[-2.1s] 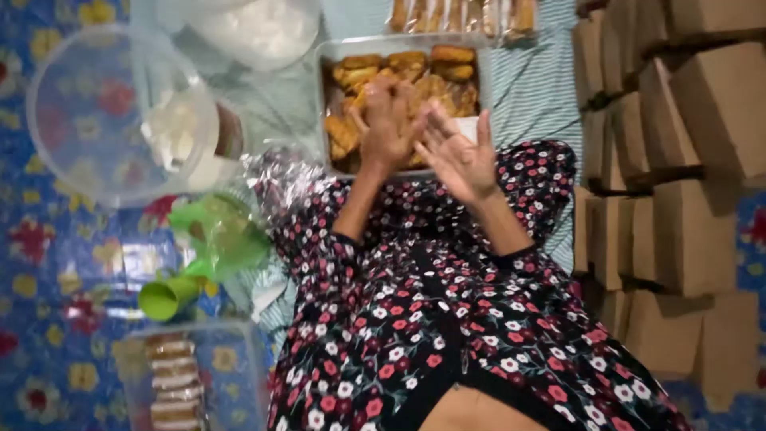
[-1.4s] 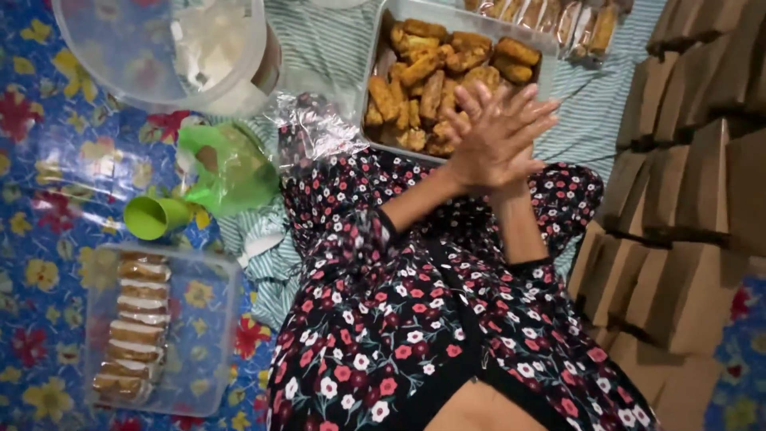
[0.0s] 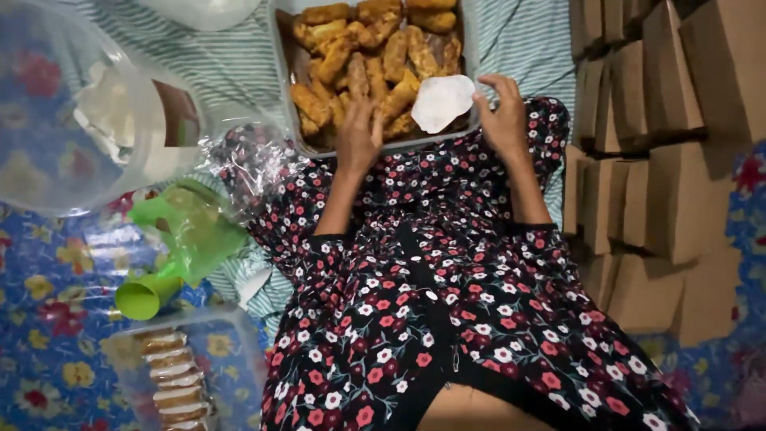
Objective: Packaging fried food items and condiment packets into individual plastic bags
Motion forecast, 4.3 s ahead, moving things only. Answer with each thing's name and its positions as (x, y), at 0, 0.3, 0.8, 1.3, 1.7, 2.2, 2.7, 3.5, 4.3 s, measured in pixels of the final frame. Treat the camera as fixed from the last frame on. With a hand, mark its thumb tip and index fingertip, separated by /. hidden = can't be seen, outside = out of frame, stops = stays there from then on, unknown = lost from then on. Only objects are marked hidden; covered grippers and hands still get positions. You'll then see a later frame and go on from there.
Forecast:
white oval paper liner: (442, 103) (446, 91) (456, 79) (451, 89) (436, 101) (429, 113) (396, 114) (423, 94) (430, 101)
white oval paper liner: (442, 103) (444, 100) (449, 97) (442, 105) (429, 108) (423, 111) (435, 103) (440, 97) (442, 94)
left hand: (377, 114)/(377, 103) (405, 124)/(401, 125) (426, 114)/(424, 106) (422, 108)/(418, 104) (414, 110)/(411, 108) (408, 101)/(403, 98) (361, 106)/(357, 98) (406, 129)/(413, 127) (390, 108)/(388, 107)
right hand: (477, 95)/(478, 79) (466, 101)/(470, 84) (478, 98)/(480, 85) (469, 92)/(475, 88) (448, 101)/(455, 96) (417, 131)/(434, 98) (456, 104)/(463, 88) (423, 105)/(415, 101) (435, 108)/(435, 98)

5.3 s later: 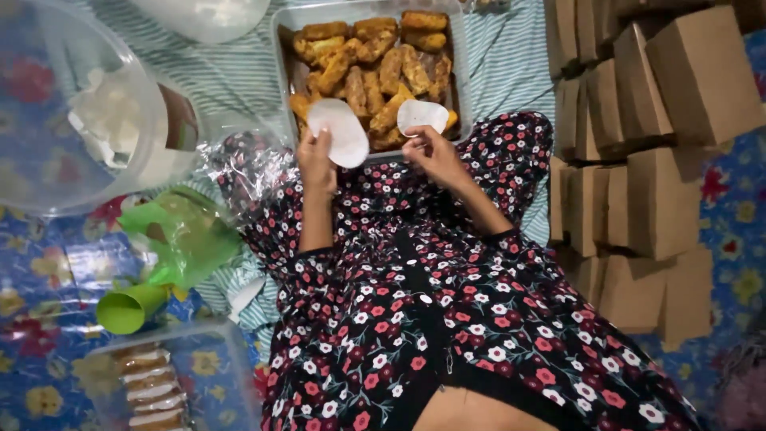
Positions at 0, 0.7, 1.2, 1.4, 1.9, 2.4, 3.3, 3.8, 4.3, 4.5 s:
white oval paper liner: (339, 132) (301, 120) (305, 122) (306, 122) (308, 122) (306, 119) (333, 120) (334, 124) (345, 124) (355, 130)
golden fried food stick: (335, 71) (335, 71) hidden hidden hidden (344, 75) (337, 113) (337, 117) (345, 122) (354, 129)
left hand: (329, 128)/(325, 118) (274, 127)/(284, 109) (278, 126)/(288, 112) (278, 125)/(288, 110) (282, 126)/(289, 114) (284, 122)/(290, 110) (317, 124)/(320, 105) (328, 124)/(334, 122) (344, 129)/(341, 114) (355, 133)/(349, 118)
right hand: (403, 152)/(407, 131) (365, 87)/(348, 70) (325, 73)/(320, 68) (328, 72)/(322, 68) (333, 70)/(327, 68) (337, 79)/(329, 63) (334, 125)/(344, 106) (341, 133)/(350, 115) (350, 126)/(359, 108) (365, 121)/(367, 122)

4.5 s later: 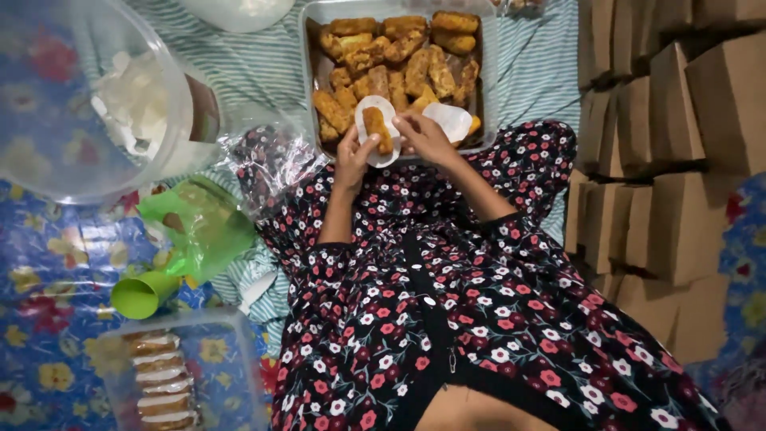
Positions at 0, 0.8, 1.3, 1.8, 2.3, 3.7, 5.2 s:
white oval paper liner: (378, 131) (394, 101) (396, 77) (394, 75) (390, 78) (383, 77) (383, 77)
golden fried food stick: (377, 129) (389, 108) (390, 84) (389, 80) (385, 81) stops
left hand: (378, 134)/(374, 118) (397, 131)/(387, 92) (387, 106)/(389, 67) (384, 98)/(388, 60) (382, 99)/(376, 69) (489, 145)/(491, 90) (292, 140)/(290, 142)
right hand: (390, 123)/(391, 122) (413, 96)/(399, 111) (423, 97)/(411, 101) (439, 103)/(426, 105) (460, 97)/(434, 104) (463, 73)/(403, 65) (488, 113)/(466, 109)

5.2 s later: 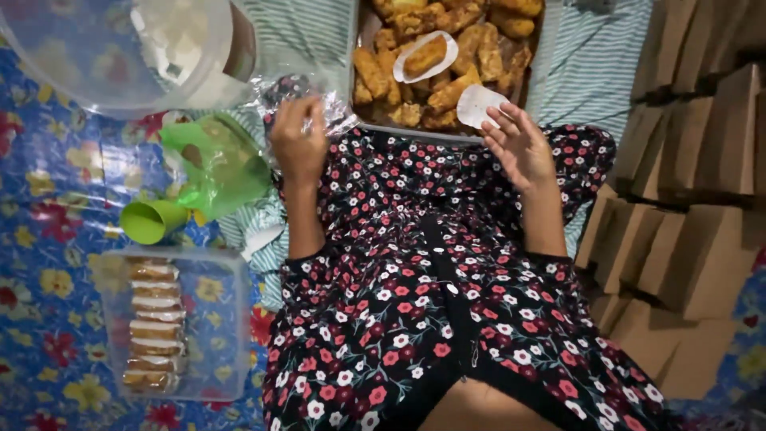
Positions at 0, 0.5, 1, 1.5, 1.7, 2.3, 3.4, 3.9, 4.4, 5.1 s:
small clear plastic bag: (309, 102) (308, 109) (305, 114) (381, 120) (399, 124) (417, 133) (427, 99) (422, 99) (433, 103) (448, 103)
left hand: (322, 103)/(320, 104) (304, 134)/(280, 117) (299, 128)/(290, 124) (365, 133)/(356, 135) (386, 131)/(379, 134) (398, 123)/(402, 125) (406, 107)/(404, 106) (396, 103)/(396, 102) (408, 115)/(392, 94) (408, 126)/(415, 115)
right hand: (524, 113)/(502, 105) (515, 115)/(498, 110) (491, 117)/(473, 112) (413, 127)/(405, 110) (423, 118)/(422, 114) (445, 122)/(440, 119) (414, 144)/(433, 120) (437, 126)/(451, 106) (448, 129)/(450, 114) (456, 127)/(455, 113)

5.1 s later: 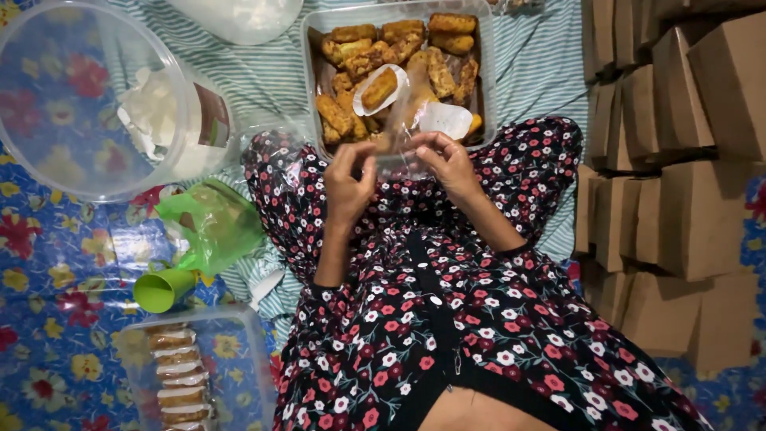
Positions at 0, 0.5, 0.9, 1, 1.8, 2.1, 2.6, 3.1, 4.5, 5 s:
small clear plastic bag: (403, 129) (432, 113) (434, 138) (426, 151) (433, 172) (432, 162) (406, 154) (405, 154) (408, 143) (436, 139)
left hand: (373, 158)/(376, 146) (244, 175)/(240, 163) (299, 153)/(288, 149) (356, 144)/(344, 122) (411, 145)/(397, 156) (420, 159)/(399, 161) (414, 166)/(396, 166) (399, 139)/(390, 152) (386, 156)/(405, 138) (414, 162)/(421, 141)
right hand: (416, 148)/(412, 136) (444, 133)/(438, 117) (453, 147)/(431, 125) (451, 158)/(425, 138) (451, 159)/(440, 143) (447, 154)/(447, 134) (422, 161)/(409, 153) (417, 152)/(414, 150) (404, 182)/(405, 173) (455, 124)/(451, 93)

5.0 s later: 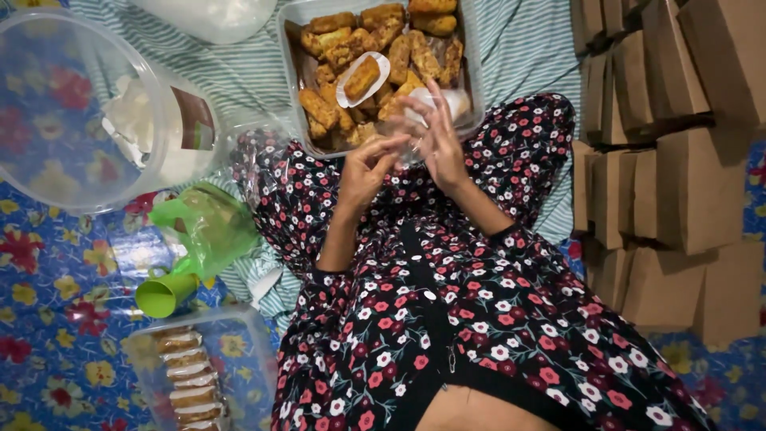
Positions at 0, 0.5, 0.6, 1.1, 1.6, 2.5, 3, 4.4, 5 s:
white oval paper liner: (363, 79) (363, 79) (363, 79) (363, 79) (363, 79) (371, 76) (413, 121) (417, 136) (423, 113)
golden fried food stick: (361, 79) (361, 79) (361, 79) (361, 79) (361, 79) (367, 79) (405, 125) (413, 141) (421, 116)
small clear plastic bag: (416, 129) (435, 124) (434, 123) (437, 113) (456, 95) (466, 87) (468, 86) (460, 99) (454, 93)
left hand: (397, 153)/(402, 132) (421, 151)/(419, 127) (423, 149)/(421, 134) (414, 132)/(412, 108) (383, 98)/(345, 50) (366, 95)/(359, 68) (407, 143)/(397, 108) (415, 155)/(404, 123) (421, 136)/(410, 109)
right hand: (434, 112)/(430, 80) (447, 96)/(434, 83) (447, 96)/(432, 84) (450, 81)/(432, 79) (473, 60)/(458, 61) (484, 52)/(464, 51) (485, 51)/(463, 47) (462, 76)/(438, 58) (446, 84)/(426, 71)

